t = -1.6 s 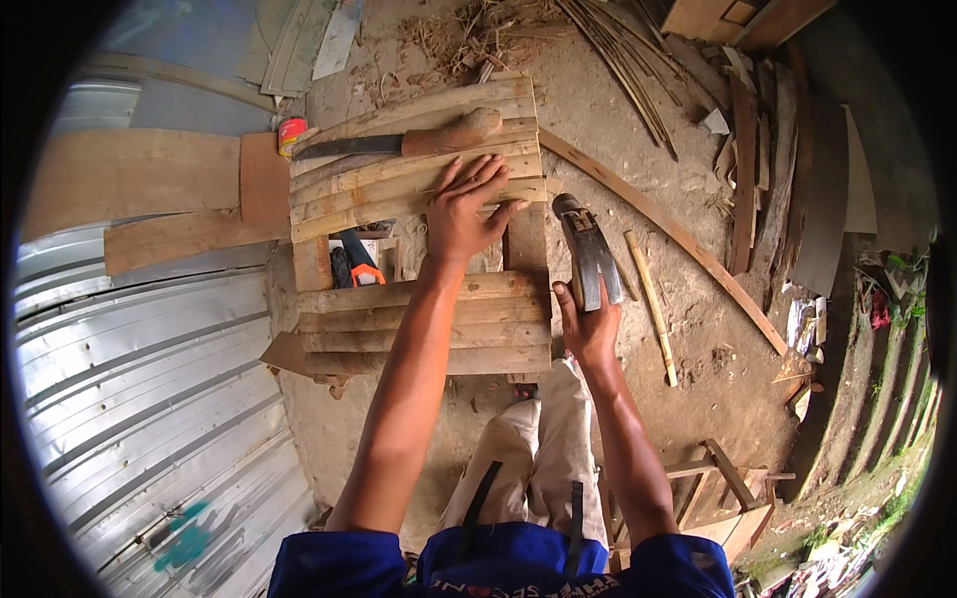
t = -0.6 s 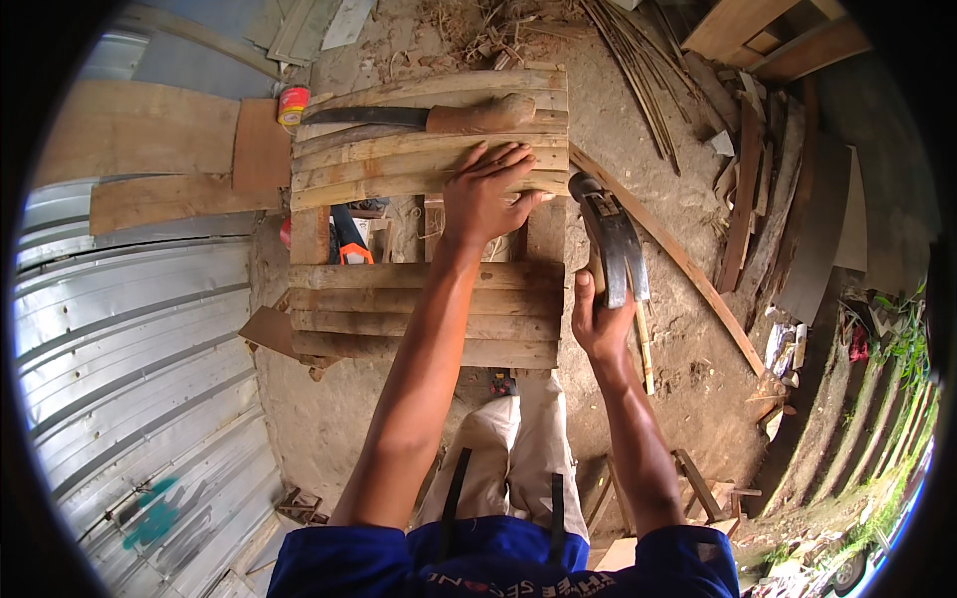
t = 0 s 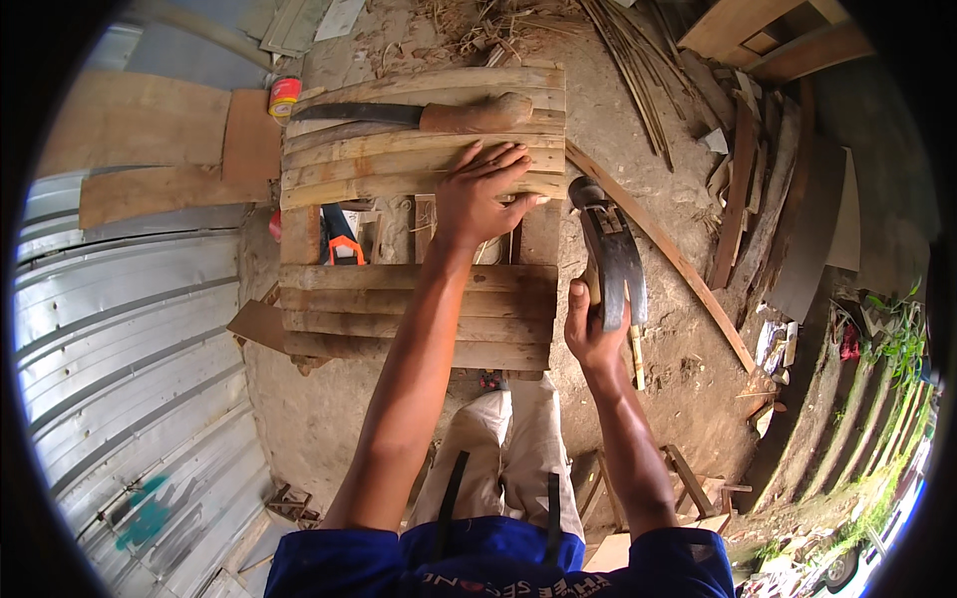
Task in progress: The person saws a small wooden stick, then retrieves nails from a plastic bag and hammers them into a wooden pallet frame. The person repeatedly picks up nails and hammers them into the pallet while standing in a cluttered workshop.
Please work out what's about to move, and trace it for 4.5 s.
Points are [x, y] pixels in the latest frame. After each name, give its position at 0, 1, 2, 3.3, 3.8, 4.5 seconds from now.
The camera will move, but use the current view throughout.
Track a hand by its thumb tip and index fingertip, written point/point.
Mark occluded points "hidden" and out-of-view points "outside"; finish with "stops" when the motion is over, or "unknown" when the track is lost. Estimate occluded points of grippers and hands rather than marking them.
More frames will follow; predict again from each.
claw hammer with wooden handle: [606, 266] [584, 190] [576, 195] [584, 180] [607, 243] [591, 241]
left hand: [541, 194]/[527, 162] [498, 207]/[488, 212] [519, 206]/[502, 227] [533, 182]/[513, 195] [538, 190]/[521, 200] [538, 190]/[523, 192]
right hand: [570, 279]/[585, 259] [549, 199]/[559, 214] [543, 208]/[553, 214] [551, 189]/[563, 211] [580, 264]/[593, 257] [575, 265]/[588, 240]

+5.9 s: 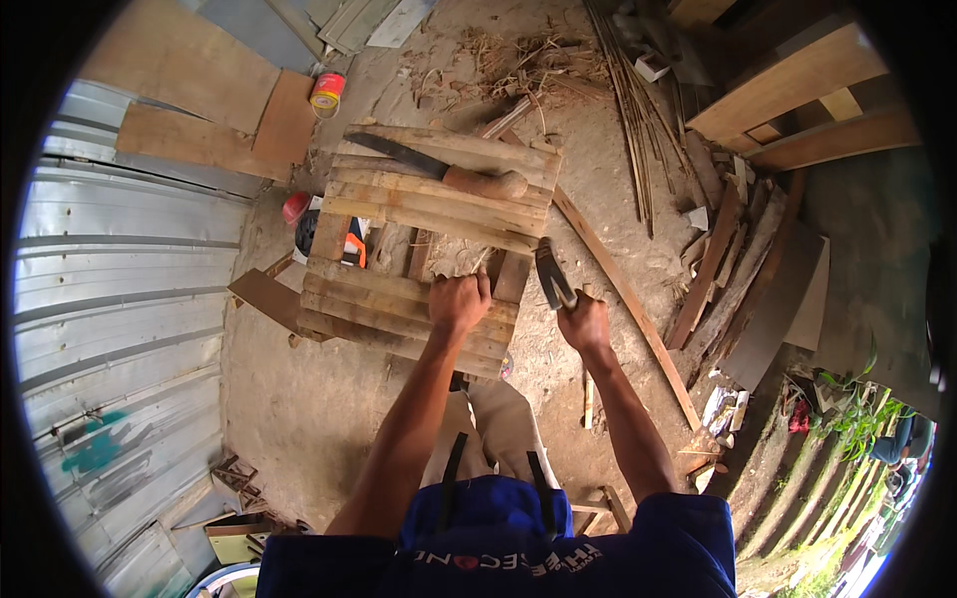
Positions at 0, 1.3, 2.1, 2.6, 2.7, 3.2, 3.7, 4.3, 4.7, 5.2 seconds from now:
claw hammer with wooden handle: [558, 287] [535, 313] [552, 286] [557, 285] [550, 290] [559, 281] [567, 281] [442, 340] [444, 331] [428, 350]
left hand: [483, 272]/[473, 290] [479, 273]/[471, 294] [479, 275]/[473, 297] [480, 271]/[473, 293] [479, 271]/[472, 294] [481, 273]/[473, 295] [480, 270]/[476, 277] [381, 345]/[377, 330] [332, 333]/[334, 336] [269, 332]/[281, 334]
right hand: [559, 307]/[565, 310] [550, 304]/[556, 306] [565, 294]/[571, 285] [568, 293]/[572, 295] [568, 299]/[572, 298] [552, 291]/[560, 293] [551, 306]/[561, 315] [460, 356]/[474, 343] [458, 346]/[468, 327] [347, 338]/[350, 332]

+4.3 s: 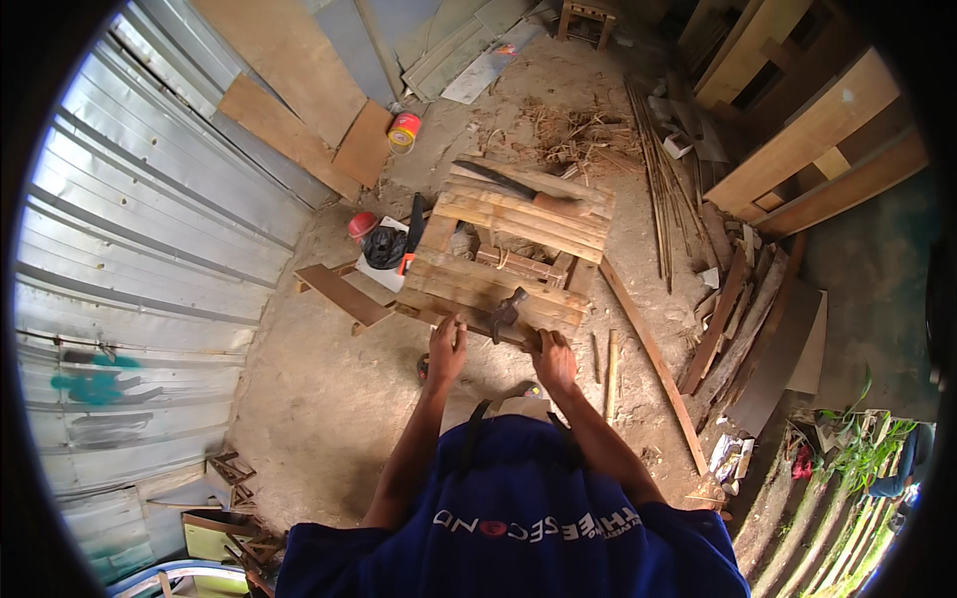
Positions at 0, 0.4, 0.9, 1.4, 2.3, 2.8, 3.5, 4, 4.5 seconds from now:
left hand: [463, 327]/[458, 316] [421, 310]/[419, 315] [356, 301]/[363, 308] [352, 302]/[359, 308] [391, 272]/[392, 258] [388, 270]/[385, 260] [387, 276]/[390, 262] [386, 275]/[386, 265] [374, 278]/[375, 275]
right hand: [529, 343]/[542, 334] [528, 335]/[539, 320] [437, 314]/[439, 310] [390, 278]/[394, 279] [400, 263]/[401, 259] [395, 259]/[400, 259] [405, 271]/[405, 263] [419, 293]/[421, 268] [414, 245]/[422, 240]

